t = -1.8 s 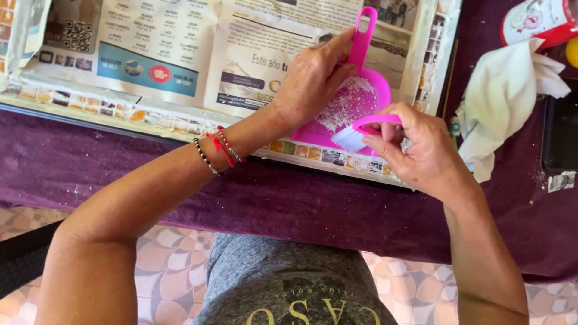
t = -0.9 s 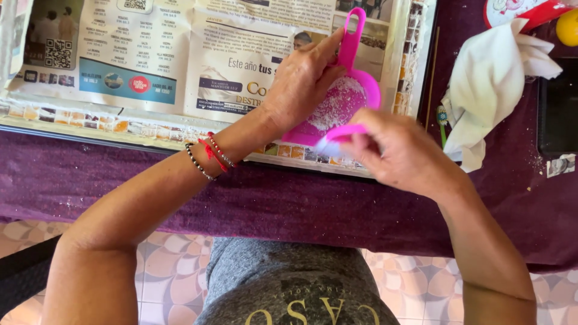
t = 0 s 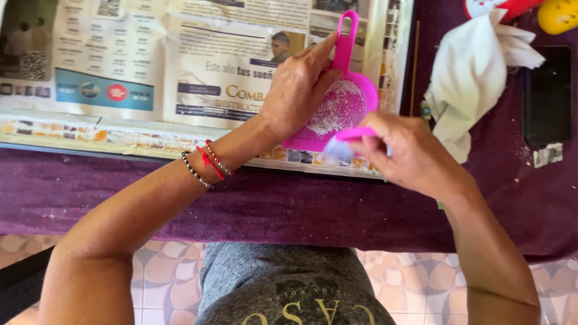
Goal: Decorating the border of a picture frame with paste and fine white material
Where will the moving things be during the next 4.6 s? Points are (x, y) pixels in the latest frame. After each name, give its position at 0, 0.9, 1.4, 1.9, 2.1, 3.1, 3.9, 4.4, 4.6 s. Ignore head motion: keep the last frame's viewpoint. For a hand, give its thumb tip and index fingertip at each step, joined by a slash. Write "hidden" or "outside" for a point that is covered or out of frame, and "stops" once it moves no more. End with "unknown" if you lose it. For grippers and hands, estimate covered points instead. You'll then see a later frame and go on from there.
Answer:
pink plastic dustpan: (336, 106) (357, 113) (358, 113) (351, 101) (353, 101) (355, 103) (350, 101) (307, 104) (298, 110)
small pink hand brush: (345, 143) (381, 160) (375, 158) (380, 143) (378, 128) (355, 146) (334, 138) (304, 140) (303, 121)
left hand: (338, 70)/(339, 29) (358, 76)/(358, 39) (359, 77)/(360, 36) (350, 62)/(351, 23) (349, 62)/(356, 28) (359, 68)/(359, 28) (353, 66)/(355, 30) (310, 68)/(307, 28) (302, 73)/(300, 33)
right hand: (359, 144)/(372, 148) (392, 156)/(401, 161) (380, 156)/(390, 155) (389, 152)/(412, 150) (384, 141)/(390, 133) (367, 143)/(381, 148) (344, 139)/(365, 142) (319, 144)/(337, 147) (313, 129)/(330, 139)

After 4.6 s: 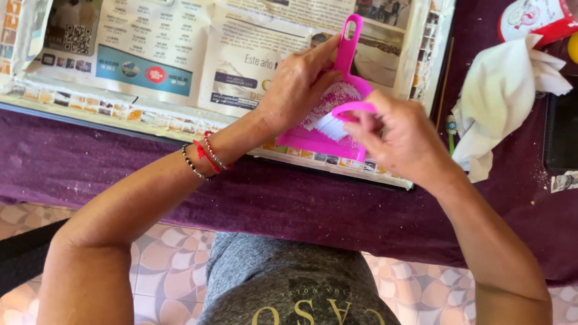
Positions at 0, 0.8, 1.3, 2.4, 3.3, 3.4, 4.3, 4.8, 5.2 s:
pink plastic dustpan: (332, 108) (271, 89) (249, 82) (254, 83) (246, 86) (247, 85) (211, 77) (212, 77) (205, 75)
small pink hand brush: (340, 119) (250, 116) (226, 113) (239, 110) (239, 135) (225, 135) (198, 110) (177, 118) (166, 101)
left hand: (341, 73)/(346, 34) (275, 50)/(266, 8) (250, 45)/(242, 4) (259, 48)/(254, 5) (252, 50)/(249, 9) (252, 50)/(248, 9) (218, 41)/outside (218, 38)/outside (211, 38)/outside
right hand: (348, 129)/(365, 139) (268, 118)/(285, 129) (240, 119)/(256, 118) (250, 117)/(260, 116) (250, 138)/(254, 142) (234, 133)/(238, 136) (208, 112)/(220, 114) (187, 113)/(199, 111) (175, 105)/(187, 104)

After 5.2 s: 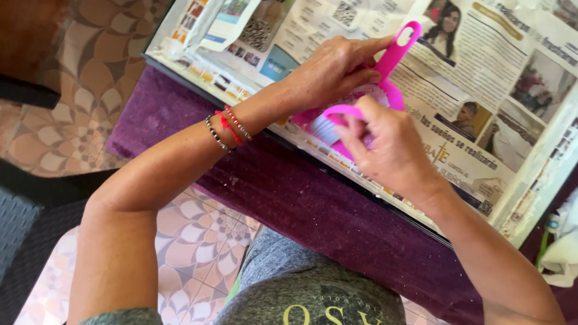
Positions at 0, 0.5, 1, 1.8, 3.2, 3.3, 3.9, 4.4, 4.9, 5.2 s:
pink plastic dustpan: (358, 104) (349, 98) (353, 100) (365, 102) (342, 88) (337, 88) (386, 98) (412, 93) (427, 103) (425, 103)
small pink hand brush: (331, 123) (323, 123) (338, 143) (344, 136) (328, 116) (318, 118) (412, 97) (446, 109) stops
left hand: (380, 74)/(399, 37) (370, 68)/(383, 31) (374, 68)/(389, 30) (388, 71)/(403, 33) (367, 54)/(385, 16) (361, 58)/(378, 20) (418, 64)/(440, 31) (448, 71)/(486, 40) (452, 69)/(487, 45) (423, 136)/(444, 116)
right hand: (336, 129)/(353, 134) (336, 122)/(340, 126) (357, 135)/(365, 142) (358, 140)/(371, 140) (340, 125)/(358, 130) (331, 126)/(346, 132) (434, 101)/(459, 65) (563, 216)/(566, 215) (516, 224)/(520, 213) (469, 209)/(475, 189)

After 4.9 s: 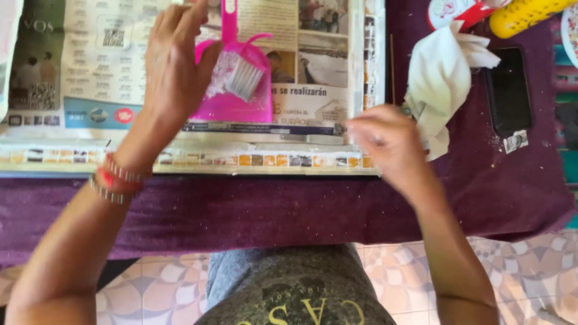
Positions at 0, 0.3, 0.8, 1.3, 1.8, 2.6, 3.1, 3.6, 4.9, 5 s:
small knife with gray-green handle: hidden (323, 134) (240, 147) (173, 148) (157, 148) (170, 151) (156, 150) (150, 151) (155, 151) (163, 150)
left hand: (211, 42)/(210, 11) (192, 113)/(189, 88) (155, 190)/(150, 176) (155, 200)/(161, 180) (152, 202)/(162, 184) (125, 188)/(118, 177) (113, 194)/(118, 176) stops
right hand: (347, 135)/(343, 124) (312, 144)/(302, 125) (238, 154)/(221, 156) (181, 148)/(156, 153) (166, 147)/(135, 154) (181, 147)/(149, 153) (167, 148)/(135, 152) (161, 149)/(130, 153) (163, 148)/(135, 153) (171, 147)/(142, 152)

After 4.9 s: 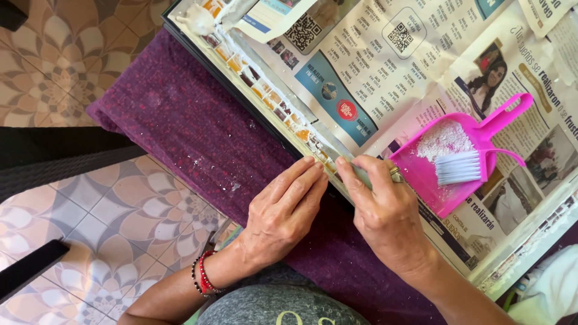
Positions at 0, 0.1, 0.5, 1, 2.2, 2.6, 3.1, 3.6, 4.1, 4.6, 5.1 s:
small knife with gray-green handle: (359, 172) (364, 175) (371, 180) (366, 172) (360, 167) (378, 187) (362, 169) (381, 191) (378, 188) (378, 187) (370, 177)
right hand: (365, 173)/(342, 157) (369, 176)/(347, 161) (383, 180)/(351, 165) (366, 170)/(346, 159) (370, 171)/(343, 156) (384, 187)/(360, 172) (368, 172)/(345, 156) (386, 191)/(362, 180) (383, 190)/(360, 178) (384, 190)/(361, 175) (377, 182)/(353, 167)

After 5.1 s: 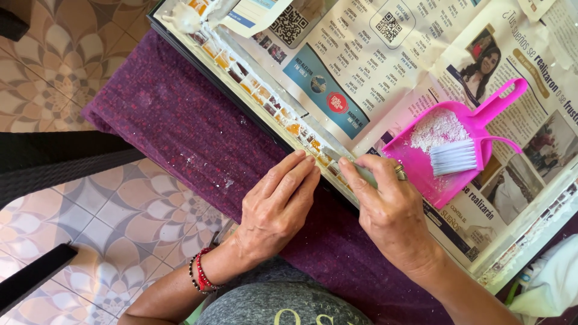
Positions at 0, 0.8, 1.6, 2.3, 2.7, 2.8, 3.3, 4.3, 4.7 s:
small knife with gray-green handle: (361, 170) (365, 179) (368, 186) (366, 186) (364, 185) (365, 189) (356, 179) (348, 170) (358, 177)
right hand: (369, 175)/(344, 160) (370, 181)/(348, 167) (375, 188)/(349, 175) (367, 186)/(346, 172) (363, 187)/(345, 173) (364, 190)/(347, 175) (360, 181)/(338, 166) (346, 172)/(326, 159) (363, 181)/(340, 164)

